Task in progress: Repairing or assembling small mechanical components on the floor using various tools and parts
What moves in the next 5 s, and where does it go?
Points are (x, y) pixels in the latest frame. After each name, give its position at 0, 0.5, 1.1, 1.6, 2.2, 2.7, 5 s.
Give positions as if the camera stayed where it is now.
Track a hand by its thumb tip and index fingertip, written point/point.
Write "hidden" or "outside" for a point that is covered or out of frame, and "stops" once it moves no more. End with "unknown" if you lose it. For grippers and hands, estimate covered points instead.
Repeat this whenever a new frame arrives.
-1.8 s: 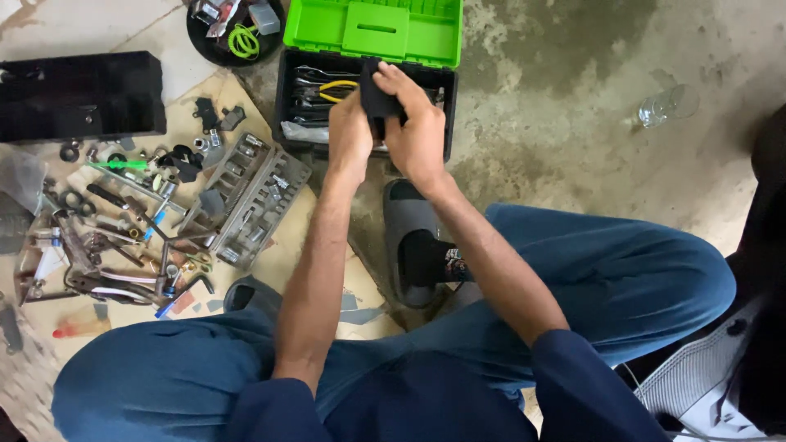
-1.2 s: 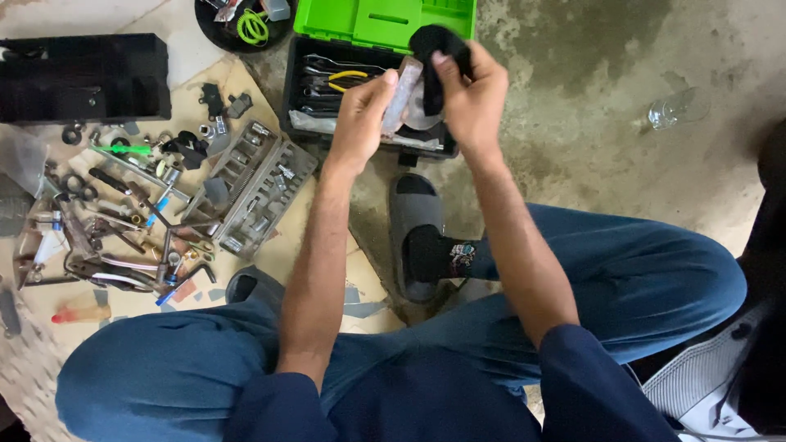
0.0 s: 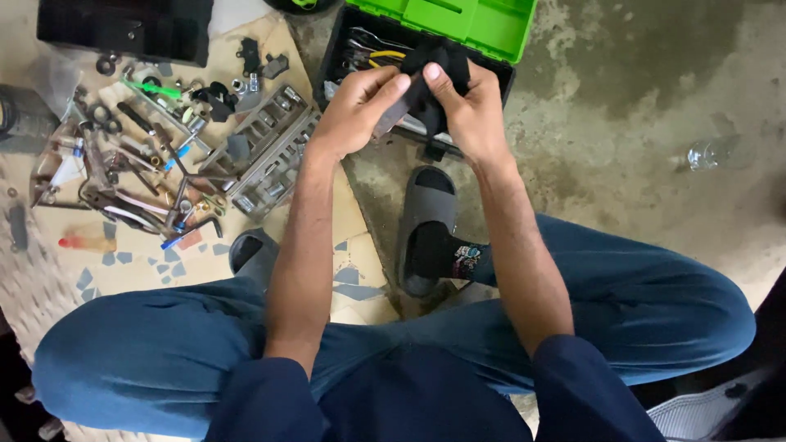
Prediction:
black cloth rag: (432, 76) (411, 64) (331, 82) (247, 105) (224, 179) (193, 183) hidden
flat gray sharpening stone: (392, 115) (373, 107) (315, 132) (257, 134) (160, 164) (169, 146) hidden
left hand: (407, 81)/(403, 105) (369, 86)/(385, 108) (314, 99)/(325, 116) (222, 103)/(249, 111) (131, 156)/(163, 169) (131, 162)/(189, 125) unknown
right hand: (427, 68)/(423, 76) (403, 54)/(405, 80) (318, 59)/(353, 84) (245, 88)/(245, 78) (206, 172)/(191, 175) (191, 180)/(172, 172) unknown

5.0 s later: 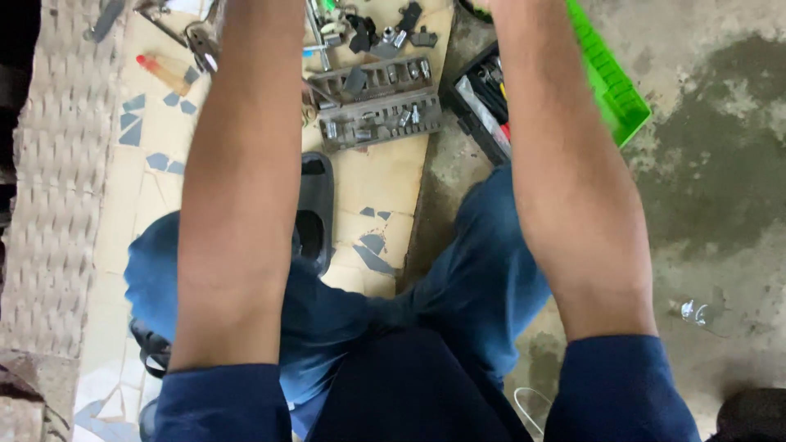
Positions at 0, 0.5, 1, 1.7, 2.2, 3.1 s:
black cloth rag: hidden hidden (387, 13) (427, 34) (416, 50) (420, 43)

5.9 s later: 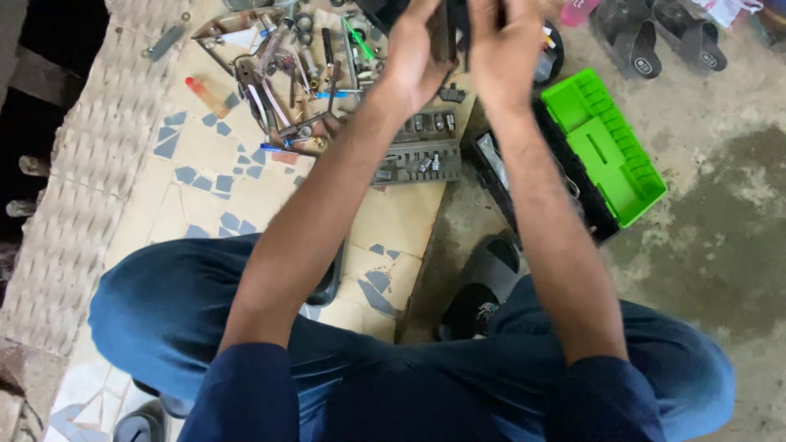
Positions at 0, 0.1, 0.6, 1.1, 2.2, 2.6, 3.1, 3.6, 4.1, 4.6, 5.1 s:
black cloth rag: hidden (446, 12) (448, 85) (465, 63) (449, 102) (466, 79) (450, 105) (433, 90) (433, 102) (464, 108) (453, 111)
flat gray sharpening stone: (440, 34) (436, 39) (418, 62) (444, 61) (422, 66) (458, 97) (424, 87) (414, 72) (420, 80) (437, 113) hidden
left hand: outside (435, 13)/(447, 8) (412, 34)/(407, 30) (451, 71)/(450, 48) (425, 63)/(428, 45) (459, 101)/(460, 80) (428, 80)/(420, 61) (421, 75)/(420, 82) (421, 76)/(433, 76) (459, 122)/(440, 124) (438, 132)/(424, 125)

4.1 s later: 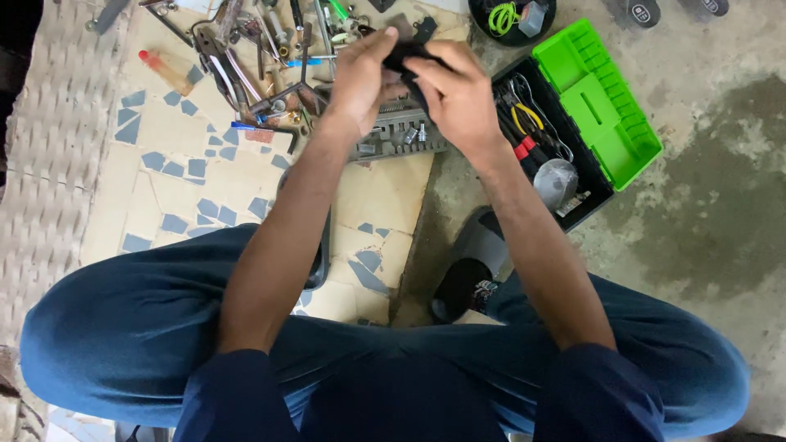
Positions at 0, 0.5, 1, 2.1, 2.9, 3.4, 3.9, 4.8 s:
black cloth rag: (411, 65) (447, 71) (435, 75) (414, 81) (363, 80) (373, 78) (363, 99) (375, 93)
flat gray sharpening stone: (397, 39) (417, 78) hidden (365, 57) (334, 61) (347, 78) (344, 72) (346, 98)
left hand: (397, 35)/(410, 34) (442, 87)/(421, 91) (420, 99)/(405, 92) (374, 63)/(373, 47) (338, 62)/(339, 58) (351, 73)/(348, 66) (351, 83)/(348, 60) (352, 112)/(354, 97)
right hand: (418, 69)/(409, 59) (441, 41)/(445, 51) (429, 55)/(437, 41) (409, 64)/(407, 51) (360, 74)/(379, 83) (369, 66)/(366, 63) (367, 92)/(373, 100) (378, 81)/(381, 81)

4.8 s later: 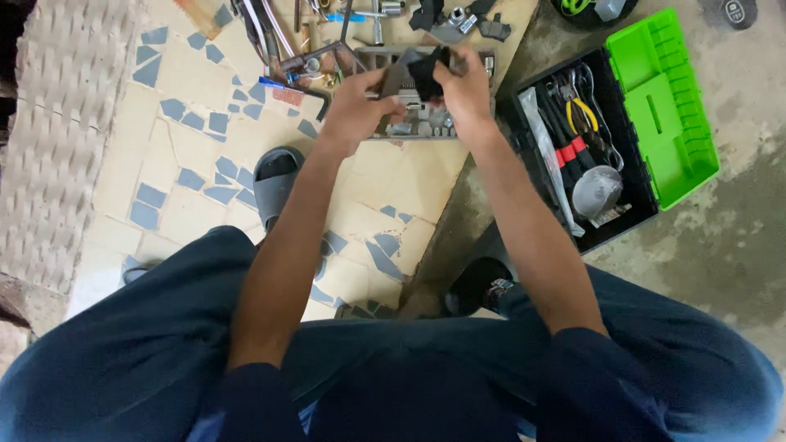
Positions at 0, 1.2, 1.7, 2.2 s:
black cloth rag: (427, 74) (416, 91) (430, 77) (398, 71)
flat gray sharpening stone: (395, 77) (398, 76) (375, 95) (360, 94)
left hand: (401, 95)/(404, 76) (411, 119)/(398, 72) (364, 123)/(366, 128) (356, 112)/(356, 106)
right hand: (433, 61)/(436, 61) (418, 78)/(425, 63) (433, 69)/(440, 58) (440, 57)/(441, 52)

